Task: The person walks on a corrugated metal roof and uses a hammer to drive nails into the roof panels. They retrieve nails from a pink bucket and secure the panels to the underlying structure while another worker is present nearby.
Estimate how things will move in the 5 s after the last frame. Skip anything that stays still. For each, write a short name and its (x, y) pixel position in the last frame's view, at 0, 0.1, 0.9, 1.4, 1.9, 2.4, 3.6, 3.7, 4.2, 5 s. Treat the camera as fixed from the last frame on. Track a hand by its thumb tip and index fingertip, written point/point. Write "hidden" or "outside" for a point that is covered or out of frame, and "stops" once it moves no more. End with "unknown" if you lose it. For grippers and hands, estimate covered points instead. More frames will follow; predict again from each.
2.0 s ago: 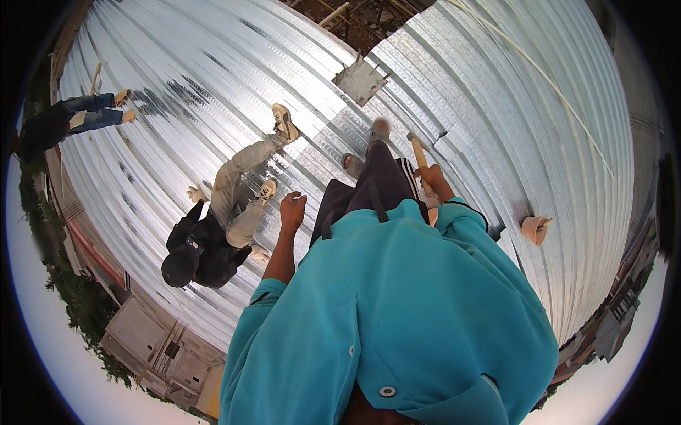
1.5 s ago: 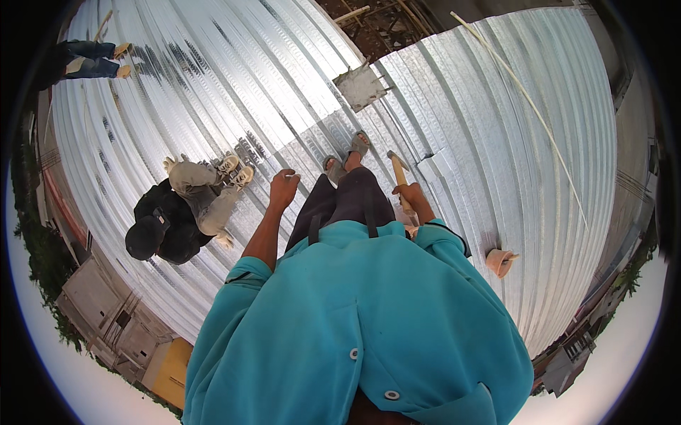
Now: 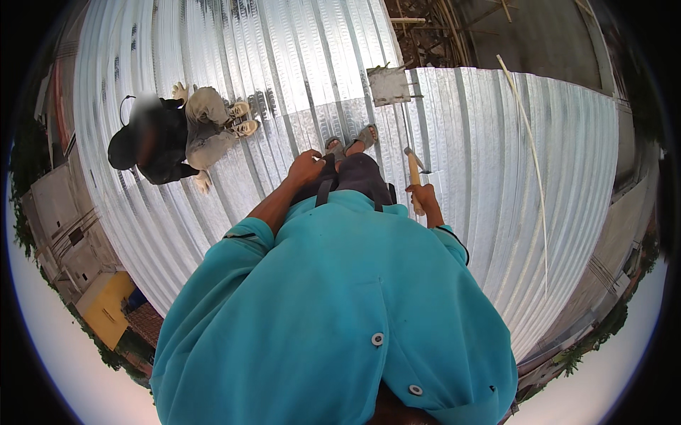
wooden-handled hammer: (415, 178) (414, 182) (409, 192) (429, 191) (449, 191) (447, 193) (380, 174) (378, 173) (368, 145) (361, 118)
left hand: (324, 162)/(318, 157) (318, 164)/(313, 157) (308, 169)/(305, 163) (307, 170)/(303, 166) (376, 160)/(370, 152) (352, 172)/(343, 167) (297, 195)/(291, 191) (297, 190)/(291, 186) (315, 144)/(308, 148) (319, 102)/(306, 99)
right hand: (406, 188)/(412, 193) (406, 196)/(414, 199) (409, 211)/(415, 211) (424, 215)/(432, 211) (445, 196)/(450, 195) (440, 212)/(445, 214) (381, 200)/(387, 191) (380, 196)/(386, 188) (366, 169)/(374, 157) (362, 140)/(368, 131)

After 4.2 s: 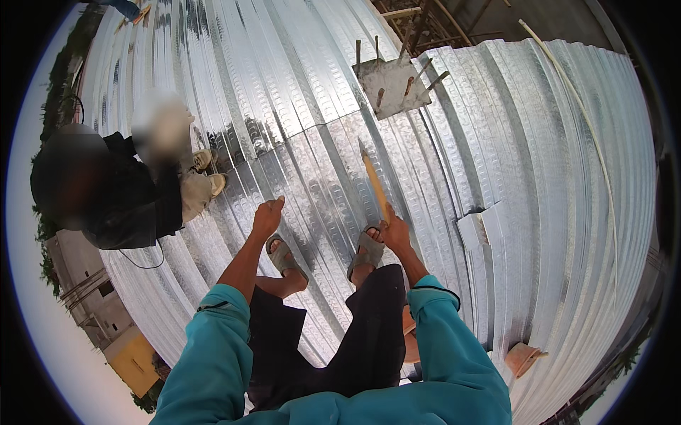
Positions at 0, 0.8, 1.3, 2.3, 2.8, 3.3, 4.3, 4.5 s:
wooden-handled hammer: (375, 183) (357, 143) stops
left hand: (281, 198)/(278, 206) (292, 133)/(276, 133) (301, 129)/(281, 128) unknown
right hand: (379, 223)/(388, 202) (366, 177)/(373, 161) stops

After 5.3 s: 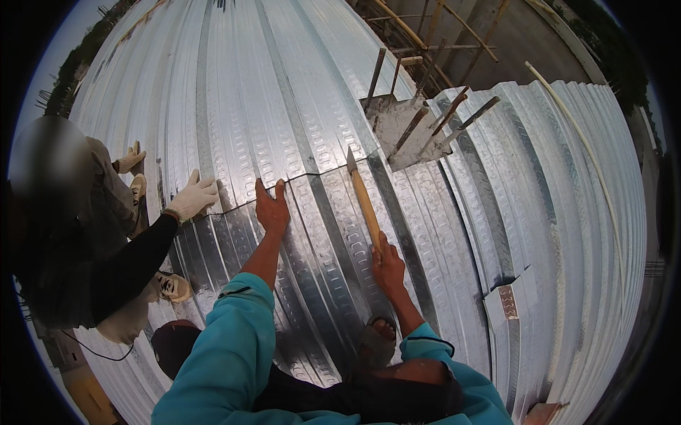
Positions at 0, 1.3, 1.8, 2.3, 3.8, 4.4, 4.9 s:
left hand: (281, 182)/(257, 182) (279, 177)/(251, 178) (272, 167)/(250, 166) (270, 161)/(252, 162) stops

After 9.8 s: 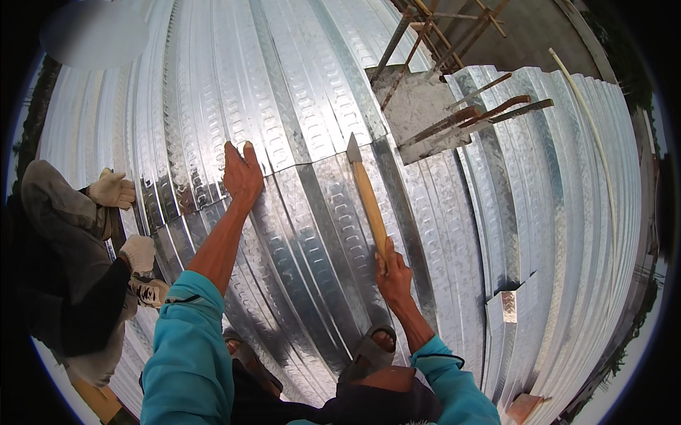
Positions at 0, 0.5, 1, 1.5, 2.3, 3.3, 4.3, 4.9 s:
wooden-handled hammer: (368, 201) (371, 212) (359, 201) (358, 233) (366, 239) (363, 233) (358, 273) (393, 296)
left hand: (247, 145)/(227, 145) (331, 189)/(310, 176) (380, 215)/(360, 219) (363, 237)/(352, 233) (270, 297)/(267, 286) (259, 261)/(256, 255) (275, 314)/(277, 305) (281, 309)/(282, 300)
right hand: (377, 256)/(389, 237) (371, 258)/(382, 239) (367, 260)/(374, 245) (368, 272)/(380, 252) (377, 267)/(391, 253) (374, 263)/(389, 257) (376, 292)/(397, 288) (391, 326)/(400, 322)

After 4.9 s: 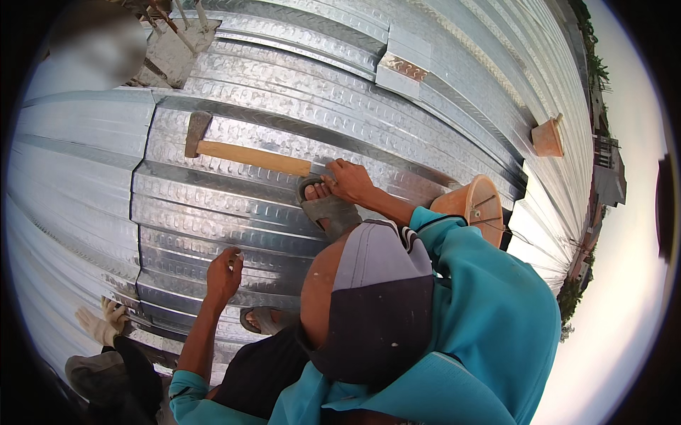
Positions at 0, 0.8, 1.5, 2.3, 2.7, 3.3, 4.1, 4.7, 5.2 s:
wooden-handled hammer: (247, 156) (217, 174) (217, 174) (217, 174) (217, 174) (217, 174) (284, 135) (527, 185) (501, 311)
pink bucket of nails: (470, 210) (470, 210) (470, 210) (318, 179) (231, 240) (212, 258) stops
left hand: (240, 257)/(237, 251) (241, 252)/(240, 247) (261, 391)/(263, 386) outside outside outside outside outside outside
right hand: (325, 178)/(330, 168) (452, 181)/(456, 178) (552, 201)/(555, 198) (460, 182)/(403, 144) (250, 268)/(248, 257) (194, 214)/(188, 194) (312, 130)/(314, 115) (558, 193)/(554, 175) (564, 323)/(561, 295)

